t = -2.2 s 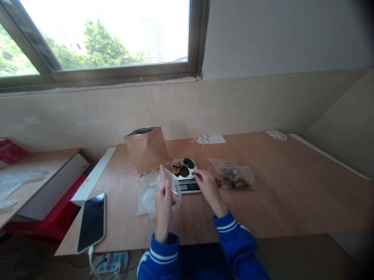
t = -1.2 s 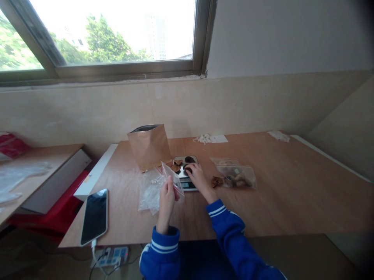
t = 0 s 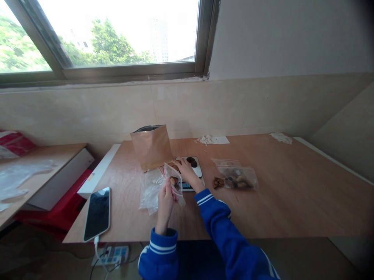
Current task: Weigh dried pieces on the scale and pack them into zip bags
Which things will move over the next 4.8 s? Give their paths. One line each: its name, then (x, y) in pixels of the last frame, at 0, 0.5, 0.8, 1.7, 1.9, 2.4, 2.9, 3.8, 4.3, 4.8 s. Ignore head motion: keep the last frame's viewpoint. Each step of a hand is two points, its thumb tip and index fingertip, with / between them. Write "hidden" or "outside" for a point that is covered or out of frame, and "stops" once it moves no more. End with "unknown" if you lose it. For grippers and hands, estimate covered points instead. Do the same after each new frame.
bunch of brown dried slices: (176, 164) (180, 167) (182, 169) (178, 182) (177, 183) (179, 186) hidden hidden hidden hidden
dark oval dried slice: (192, 162) (192, 162) (192, 162) (192, 162) (192, 162) (192, 162) (192, 162) (191, 161) (191, 163) (178, 169)
left hand: (169, 177)/(172, 193) (166, 177)/(170, 193) (168, 178)/(171, 193) (170, 179)/(174, 192) (172, 179)/(175, 192) (171, 181)/(175, 194) (171, 181)/(176, 190) (167, 181)/(175, 185) (169, 180)/(175, 187) (173, 181)/(180, 193)
right hand: (175, 169)/(172, 161) (176, 168)/(176, 166) (179, 166)/(177, 167) (174, 166)/(177, 172) (172, 166)/(177, 174) (179, 165)/(178, 173) (176, 184)/(175, 186) (193, 165)/(190, 159) (195, 161)/(192, 159) (182, 167)/(178, 166)

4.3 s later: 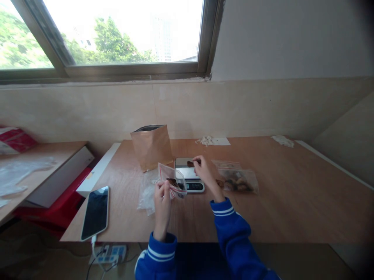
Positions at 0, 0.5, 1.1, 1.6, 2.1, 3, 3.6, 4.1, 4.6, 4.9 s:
clear zip bag with red seal: (173, 181) (177, 189) (178, 193) (174, 186) (187, 188) (193, 194) stops
dark oval dried slice: (191, 164) (178, 170) hidden hidden hidden hidden hidden hidden hidden hidden
left hand: (168, 181)/(173, 189) (172, 182)/(178, 195) (173, 184)/(178, 198) (168, 183)/(176, 192) (168, 184)/(170, 183) (176, 184)/(178, 186) (176, 185)/(176, 187) stops
right hand: (195, 162)/(192, 160) (182, 168)/(178, 167) (168, 179)/(167, 178) (180, 185)/(186, 165) (201, 183)/(190, 183) (211, 186)/(206, 186) (212, 188)/(209, 187) (208, 187)/(206, 186) stops

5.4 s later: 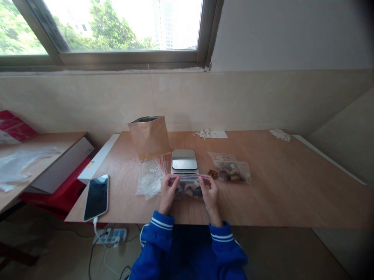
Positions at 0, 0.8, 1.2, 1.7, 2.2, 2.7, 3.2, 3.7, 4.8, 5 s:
clear zip bag with red seal: (189, 187) (189, 188) (190, 188) (189, 190) (188, 191) (187, 190) (186, 192) (185, 189) (194, 191) (233, 179)
left hand: (179, 177)/(179, 177) (182, 179)/(182, 179) (183, 180)/(182, 180) (185, 181)/(185, 181) (186, 182)/(186, 181) (185, 182)/(185, 182) (183, 181)/(184, 182) (175, 176)/(181, 182) unknown
right hand: (200, 178)/(200, 177) (197, 179)/(197, 177) (198, 179)/(198, 178) (194, 181)/(192, 181) (192, 182)/(191, 184) (188, 181)/(187, 183) (189, 182)/(188, 184) (194, 178)/(191, 179) (219, 178)/(209, 185) (259, 170)/(247, 178)

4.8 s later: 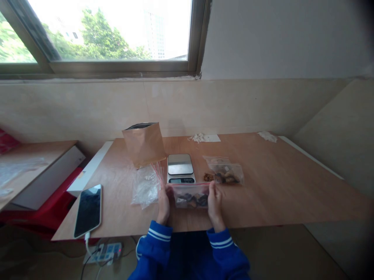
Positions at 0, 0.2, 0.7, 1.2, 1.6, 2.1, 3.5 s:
clear zip bag with red seal: (191, 196) (228, 181) (244, 178) (239, 177) stops
brown kraft paper pouch: (144, 144) (144, 144) (144, 144) (144, 144) (146, 143) (149, 158) (152, 167)
small clump of reddish dried pieces: (208, 177) (208, 177) (208, 177) (208, 177) (207, 180) (180, 160) (181, 159)
right hand: (215, 181)/(205, 189) (251, 171)/(241, 179) (233, 173)/(244, 165) (213, 170)/(218, 162) (205, 180)/(203, 173) (178, 162)/(178, 155) unknown

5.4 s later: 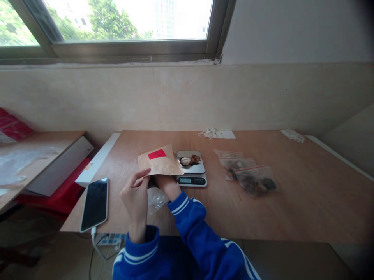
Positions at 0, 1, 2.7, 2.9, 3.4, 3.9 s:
small dark-edged dried slice: hidden hidden hidden (155, 196) (188, 169) (188, 169)
left hand: (148, 175)/(148, 170) (139, 172)/(141, 168) (145, 180)/(145, 175) (137, 178)/(138, 173) (137, 179)/(137, 173) (140, 180)/(141, 174)
right hand: (142, 170)/(140, 165) (199, 169)/(196, 169) (156, 183)/(151, 181) (155, 201)/(152, 197) (187, 171)/(186, 173) (186, 183)/(178, 182)

